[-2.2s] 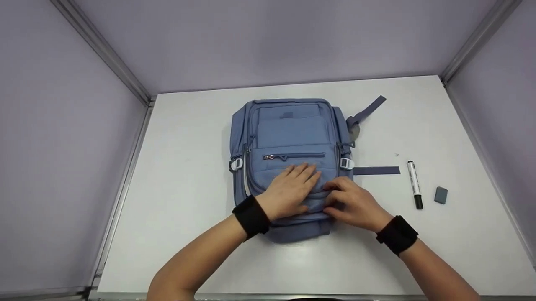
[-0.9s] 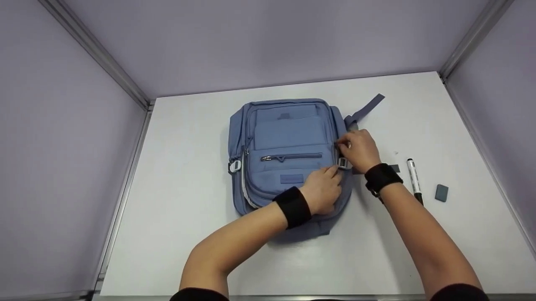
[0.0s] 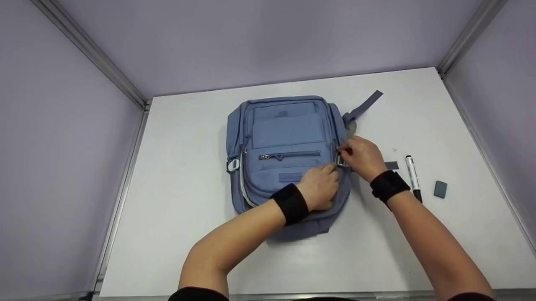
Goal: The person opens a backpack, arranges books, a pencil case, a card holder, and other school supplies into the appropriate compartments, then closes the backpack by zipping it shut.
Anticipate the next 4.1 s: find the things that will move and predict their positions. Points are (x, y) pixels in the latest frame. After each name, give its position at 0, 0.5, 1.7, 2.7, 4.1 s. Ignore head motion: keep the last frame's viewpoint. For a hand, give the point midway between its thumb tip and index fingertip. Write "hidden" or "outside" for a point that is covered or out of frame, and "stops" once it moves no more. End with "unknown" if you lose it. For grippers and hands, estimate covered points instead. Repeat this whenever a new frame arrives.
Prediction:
right hand: (341, 150) (342, 156) (342, 169) (344, 192) (339, 205)

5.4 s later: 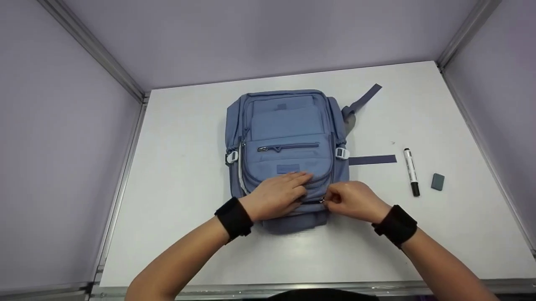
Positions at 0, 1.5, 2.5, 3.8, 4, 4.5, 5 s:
left hand: (303, 196) (281, 194) (255, 193) (255, 193) (260, 198) (262, 200) (257, 206)
right hand: (327, 202) (295, 208) (289, 207) (267, 205) (268, 205) (270, 201) (275, 199)

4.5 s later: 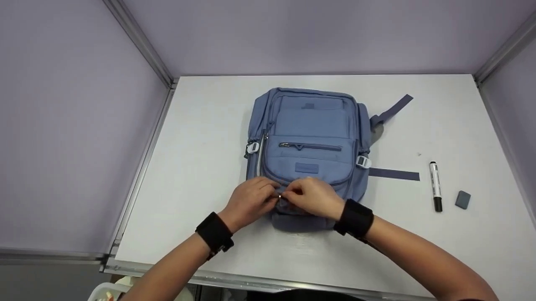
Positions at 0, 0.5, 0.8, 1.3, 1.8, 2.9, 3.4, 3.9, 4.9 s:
left hand: (276, 195) (271, 199) (264, 194) (254, 178) (257, 178) (254, 165) (254, 157) (256, 149) (258, 131)
right hand: (285, 197) (289, 196) (289, 195) (290, 194) (276, 189) (264, 178) stops

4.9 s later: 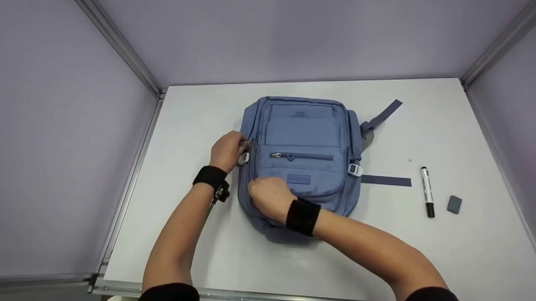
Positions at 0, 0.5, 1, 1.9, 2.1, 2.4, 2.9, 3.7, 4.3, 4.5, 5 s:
left hand: (248, 141) (250, 137) (248, 135) (261, 145) (259, 143) (257, 146) (253, 147) (250, 160) (251, 169) stops
right hand: (257, 190) (258, 191) (257, 191) (285, 183) (280, 186) (281, 188) (282, 189) (281, 187) (280, 188) (285, 190) (312, 193)

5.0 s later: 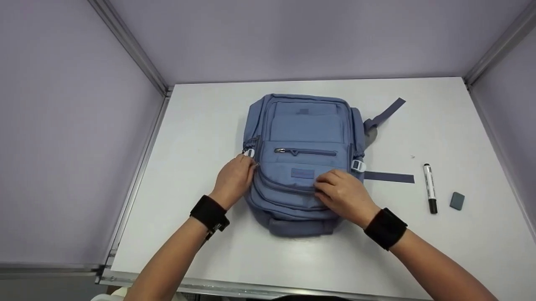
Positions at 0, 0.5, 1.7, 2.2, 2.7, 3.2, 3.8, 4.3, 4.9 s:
left hand: (256, 164) (257, 173) (285, 188) (286, 193) (279, 180) (280, 184) (281, 185) (307, 188) (307, 185)
right hand: (316, 187) (315, 188) (315, 188) (289, 189) (289, 189) (295, 192) (321, 191) (319, 190) (334, 187)

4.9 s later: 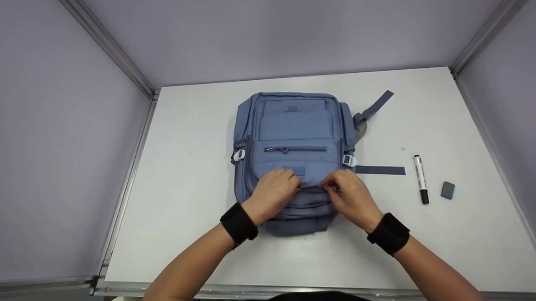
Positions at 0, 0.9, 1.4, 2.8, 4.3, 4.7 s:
white marker with black cap: (421, 179) (421, 179) (421, 179) hidden (416, 161) (381, 154)
left hand: (299, 184) (299, 185) (299, 186) (291, 183) (289, 139) (289, 127)
right hand: (326, 184) (347, 167) (348, 154) (405, 156) (421, 170) (389, 159)

